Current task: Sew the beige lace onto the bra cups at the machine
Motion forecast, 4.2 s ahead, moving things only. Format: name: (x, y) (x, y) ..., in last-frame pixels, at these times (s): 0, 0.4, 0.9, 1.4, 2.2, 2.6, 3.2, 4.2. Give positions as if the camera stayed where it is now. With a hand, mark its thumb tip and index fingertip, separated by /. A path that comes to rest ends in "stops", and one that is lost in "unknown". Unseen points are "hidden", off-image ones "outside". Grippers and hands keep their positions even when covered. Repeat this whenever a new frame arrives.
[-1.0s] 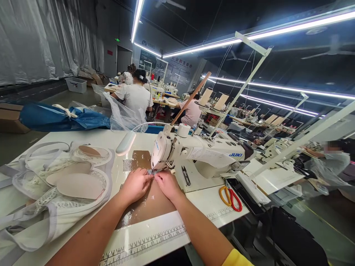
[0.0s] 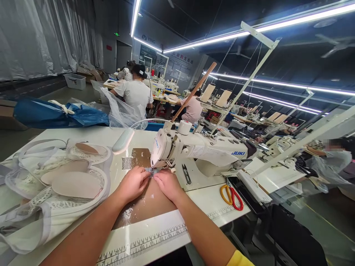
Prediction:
left hand: (148, 176)/(149, 179) (150, 182)/(153, 181) (152, 183)/(154, 180) (149, 178)/(146, 180) (150, 181)/(146, 180) (152, 181)/(149, 182) (148, 176)/(148, 177) (137, 172)/(143, 167)
right hand: (155, 177)/(154, 179) (158, 182)/(155, 182) (162, 181)/(152, 178) (163, 180)/(153, 176) (159, 184)/(152, 181) (159, 186)/(152, 184) (155, 186)/(149, 179) (159, 202)/(150, 200)

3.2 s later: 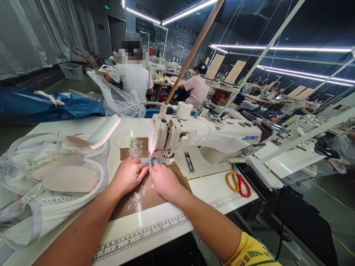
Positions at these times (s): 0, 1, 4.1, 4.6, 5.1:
left hand: (147, 166)/(147, 166) (135, 162)/(142, 156) unknown
right hand: (155, 176)/(149, 168) (158, 192)/(149, 190) (197, 215)/(195, 214) (191, 200)/(190, 197) (220, 246)/(216, 249)

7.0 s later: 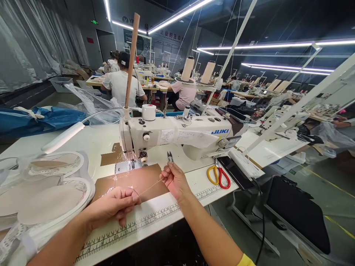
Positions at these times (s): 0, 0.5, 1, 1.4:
thin translucent strand: (149, 188) (147, 180) (144, 179) (135, 187)
left hand: (140, 196)/(140, 205) (135, 185)/(135, 197) (129, 177)/(130, 186) (119, 171)/(118, 181)
right hand: (168, 163)/(170, 166) (175, 160)/(176, 163) (174, 161)/(177, 164) (153, 180)/(152, 183)

